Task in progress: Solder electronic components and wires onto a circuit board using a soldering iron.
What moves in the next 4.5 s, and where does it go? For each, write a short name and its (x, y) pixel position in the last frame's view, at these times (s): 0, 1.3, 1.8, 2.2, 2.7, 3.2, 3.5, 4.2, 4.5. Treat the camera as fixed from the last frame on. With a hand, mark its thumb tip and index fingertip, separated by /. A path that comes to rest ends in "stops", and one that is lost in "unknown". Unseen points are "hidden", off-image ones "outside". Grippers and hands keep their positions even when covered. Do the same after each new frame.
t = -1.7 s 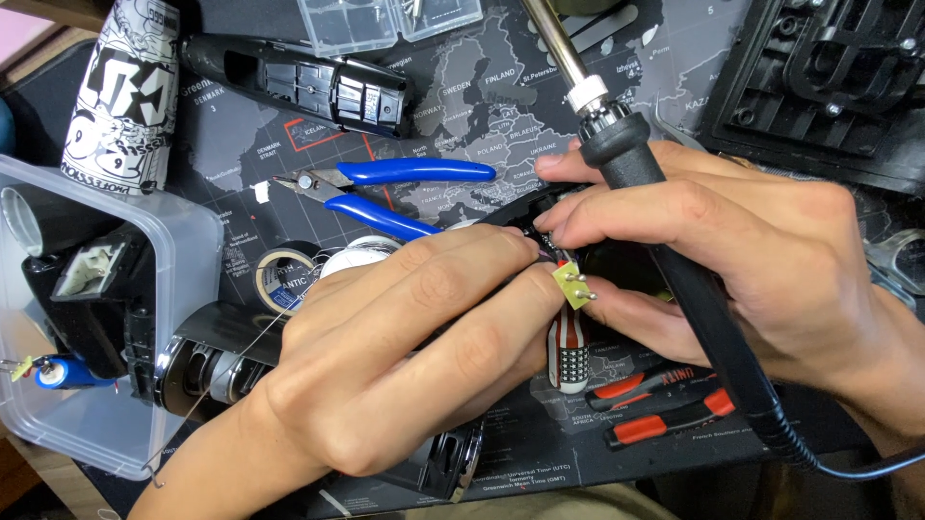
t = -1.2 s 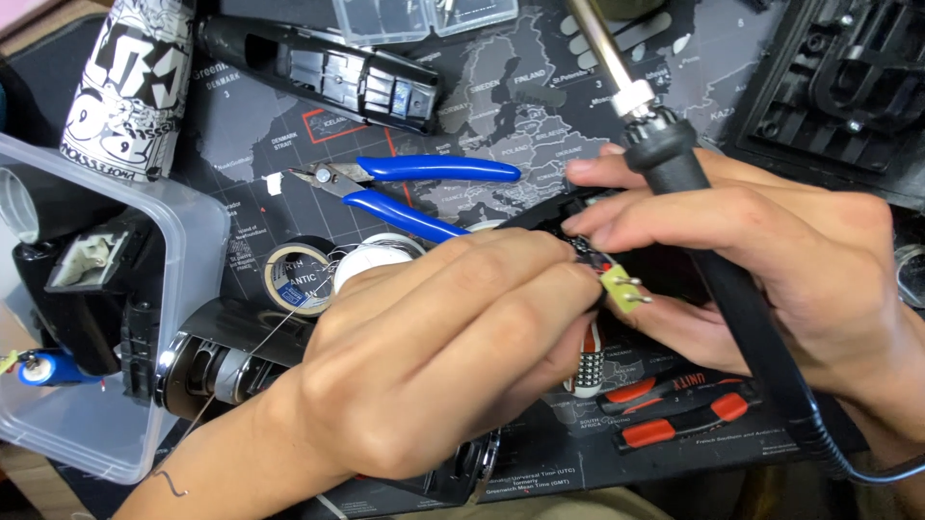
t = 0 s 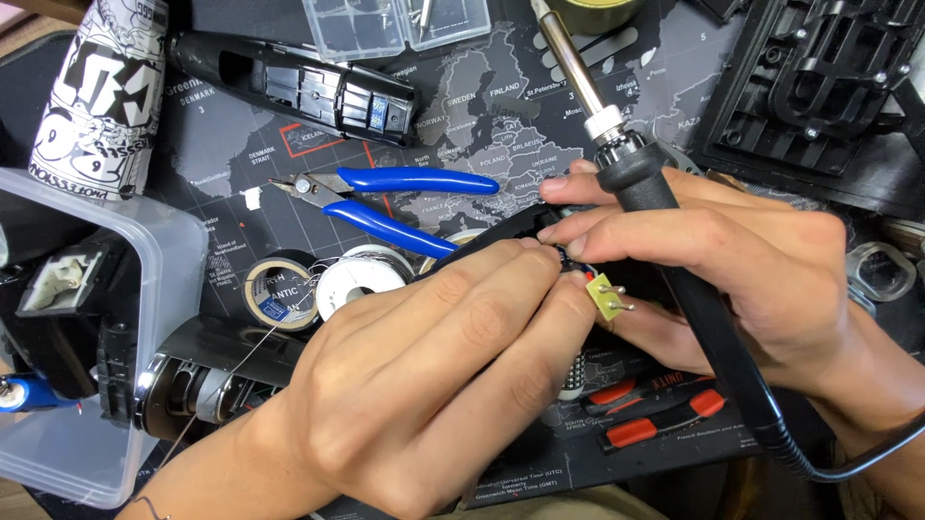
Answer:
black soldering iron: (653, 214) (638, 216) (640, 214) (643, 214) (638, 216) (633, 217) (634, 218) (648, 200) (663, 196)
left hand: (566, 318)/(573, 290) (547, 317)/(572, 276) (548, 314)/(572, 281) (558, 328)/(567, 286) (560, 344)/(575, 283) (554, 320)/(573, 279) (562, 322)/(573, 285) (570, 310)/(564, 271) (579, 300)/(600, 229)
right hand: (588, 294)/(584, 243) (570, 281)/(565, 236) (579, 283)/(567, 234) (578, 287)/(565, 240) (571, 282)/(562, 242) (571, 283)/(564, 239) (573, 289)/(562, 244) (572, 275)/(582, 232) (580, 271)/(601, 228)

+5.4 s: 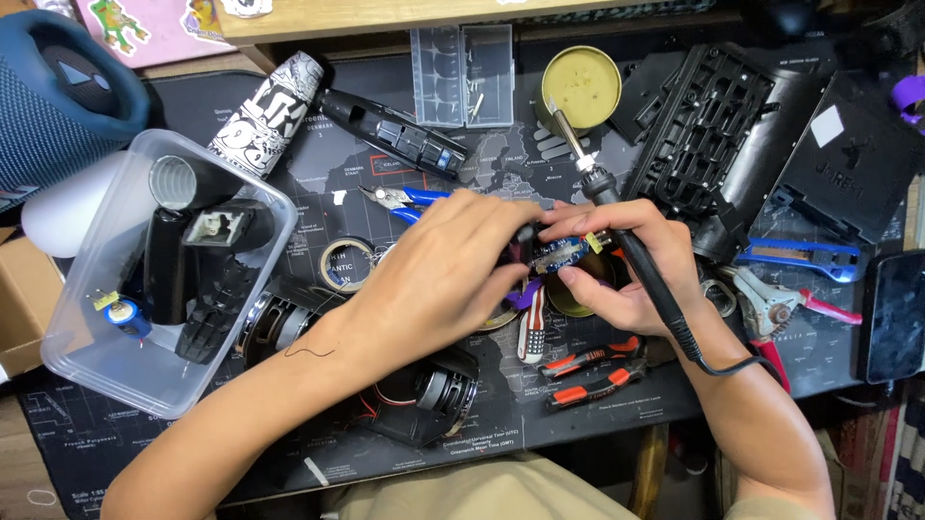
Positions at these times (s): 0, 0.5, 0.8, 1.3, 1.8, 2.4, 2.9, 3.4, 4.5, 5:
black soldering iron: (617, 224) (611, 222) (617, 219) (628, 235) (630, 227) (657, 215) (675, 215) (674, 211) (849, 353) (760, 297)
small blue circuit board with yellow plug: (561, 253) (551, 248) (554, 243) (560, 257) (564, 259) (592, 241) (595, 225) (602, 237) (569, 225) (572, 224)
left hand: (518, 269)/(539, 215) (516, 260)/(525, 175) (489, 260)/(504, 181) (374, 381)/(340, 299) (305, 377)/(349, 339) (579, 258)/(562, 264) (587, 228)/(555, 241) (583, 229)/(551, 255) (548, 235)/(529, 259) (553, 231)/(533, 253)
right hand: (560, 266)/(584, 228) (554, 264)/(578, 223) (547, 257)/(582, 215) (564, 262)/(592, 215) (575, 264)/(590, 221) (584, 256)/(617, 200) (596, 233)/(635, 202) (601, 247)/(622, 218) outside/(867, 338) (768, 288)/(753, 283)

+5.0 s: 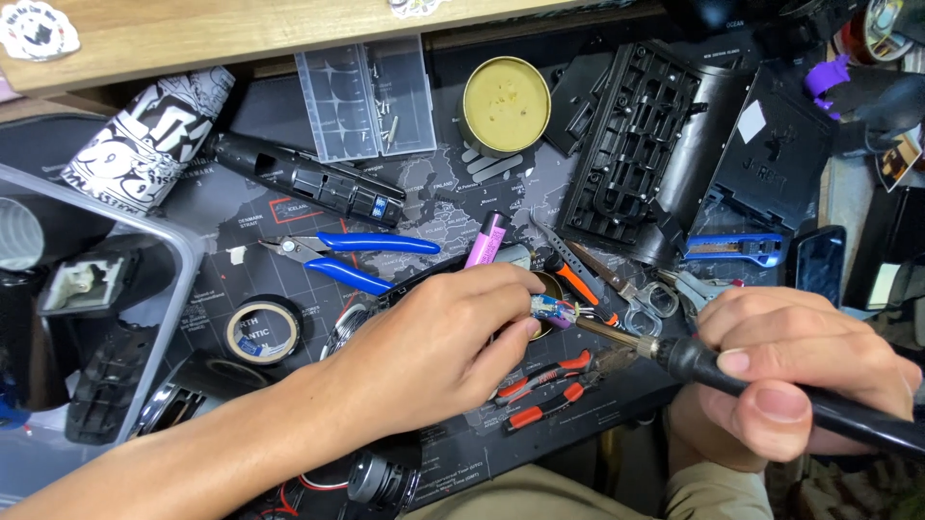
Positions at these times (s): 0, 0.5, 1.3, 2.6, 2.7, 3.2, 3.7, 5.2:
black soldering iron: (752, 384) (770, 395) (760, 377) (782, 401) (781, 401) (784, 408) (790, 424) (820, 477)
small blue circuit board with yellow plug: (552, 309) (572, 318) (577, 324) (580, 327) (580, 327) (578, 327) (577, 329) (571, 332)
left hand: (534, 325)/(512, 339) (561, 329)/(530, 344) (567, 338)/(535, 352) (571, 342)/(538, 355) stops
right hand: (761, 379)/(741, 364) (741, 365)/(714, 365) (730, 351)/(708, 350) (755, 386)/(729, 376) (754, 385)/(732, 377) (757, 392)/(733, 383) (761, 414)/(729, 397) (807, 484)/(753, 438)

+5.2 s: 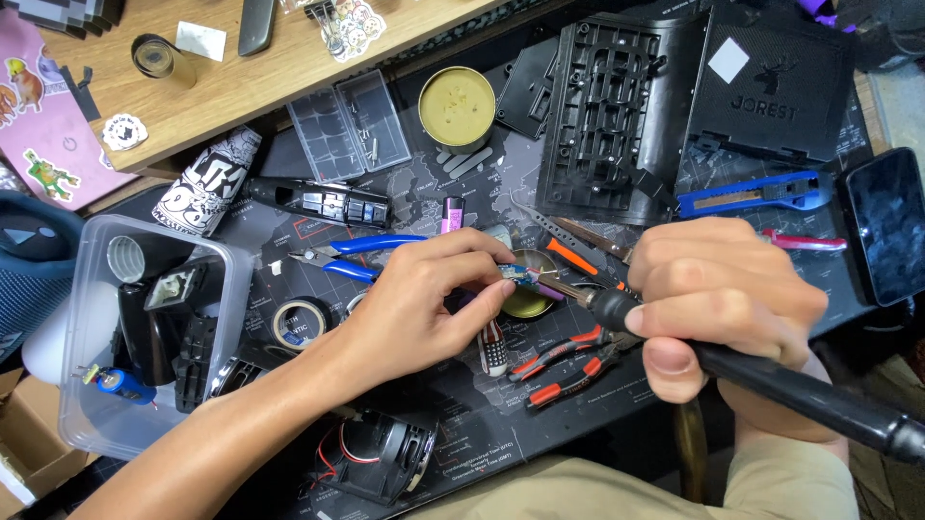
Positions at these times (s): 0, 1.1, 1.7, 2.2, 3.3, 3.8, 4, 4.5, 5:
black soldering iron: (679, 341) (645, 344) (658, 359) (688, 341) (705, 278) (655, 352) (639, 353) (622, 361) (624, 365)
small blue circuit board with yellow plug: (517, 274) (515, 277) (511, 277) (513, 281) (490, 289) (492, 277) (494, 274) (493, 278) (497, 282)
left hand: (508, 285)/(496, 300) (511, 290)/(503, 297) (509, 289)/(490, 303) (487, 291)/(480, 309) (474, 284)/(463, 314) (475, 268)/(443, 305) (479, 266)/(446, 302) (476, 269)/(444, 306) (478, 274)/(446, 310)
right hand: (649, 342)/(633, 323) (606, 336)/(602, 325) (618, 356)/(609, 331) (682, 354)/(662, 327) (699, 268)/(648, 299) (641, 345)/(635, 339) (629, 350)/(628, 341) (612, 357)/(612, 353) (617, 361)/(613, 357)

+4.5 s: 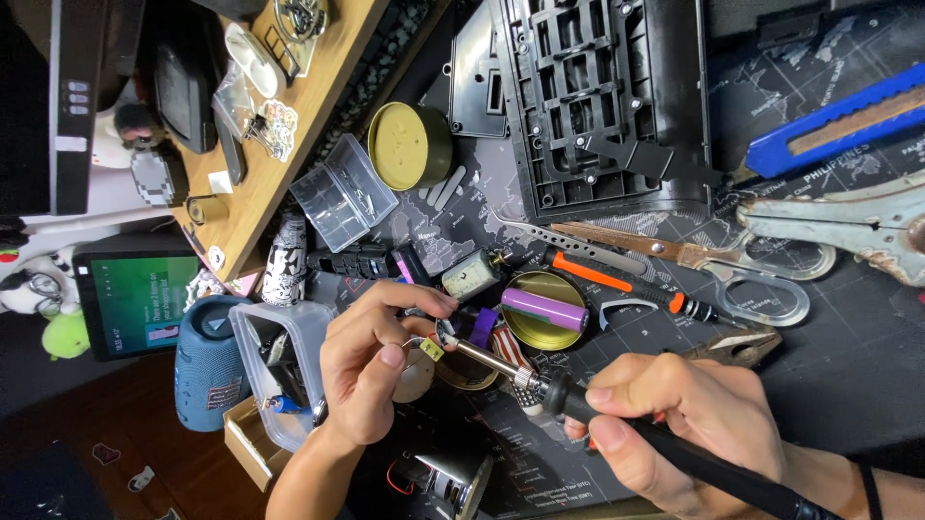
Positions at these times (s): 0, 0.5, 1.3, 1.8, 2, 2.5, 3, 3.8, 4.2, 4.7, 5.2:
black soldering iron: (622, 423) (626, 427) (630, 418) (634, 414) (635, 414) (635, 416) (635, 415) (639, 419) (642, 415) (644, 409) (641, 400)
left hand: (392, 342)/(398, 369) (397, 346)/(402, 372) (395, 347)/(407, 370) (394, 349)/(409, 373) stops
right hand: (600, 419)/(613, 409) (607, 424)/(617, 414) (613, 414)/(621, 406) (608, 409)/(620, 403) (607, 408)/(619, 402) (608, 406)/(618, 403) (609, 411)/(624, 403) (609, 411)/(627, 403) (617, 408)/(634, 405) (614, 405)/(636, 408) (621, 390)/(629, 395)

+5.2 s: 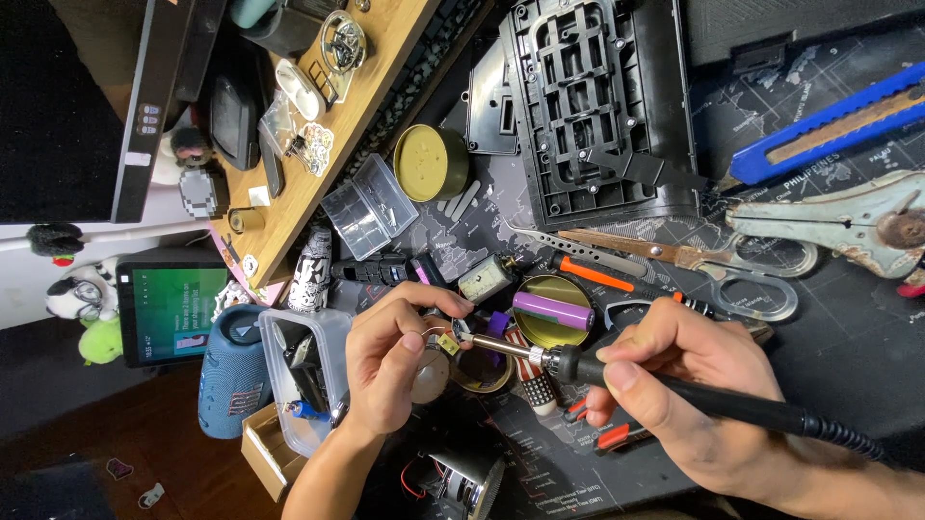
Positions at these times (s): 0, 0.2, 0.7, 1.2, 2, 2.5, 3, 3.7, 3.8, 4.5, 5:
black soldering iron: (629, 380) (629, 378) (632, 377) (629, 376) (669, 369) (709, 392) (741, 410) (880, 319) (845, 328) (601, 304) (632, 265)
small blue circuit board with yellow plug: (461, 331) (461, 331) (460, 331) (461, 331) (448, 348) (449, 358) (484, 347) (508, 318) (505, 321) (524, 313) (548, 294)
thin solder wire: (432, 329) (432, 328) (432, 328) (433, 326) (423, 327) (435, 327) (452, 329) hidden hidden hidden hidden
left hand: (414, 332)/(423, 359) (416, 331)/(422, 362) (413, 333)/(424, 359) (416, 331)/(425, 357) (407, 328)/(413, 354) (419, 324)/(425, 357) (434, 326)/(444, 358) (472, 319)/(486, 344) (474, 321)/(482, 347) (488, 322)/(499, 343) (465, 324)/(465, 321)
right hand: (610, 368)/(619, 377) (611, 365)/(619, 373) (613, 359)/(628, 377) (611, 357)/(622, 372) (663, 347)/(681, 366) unknown

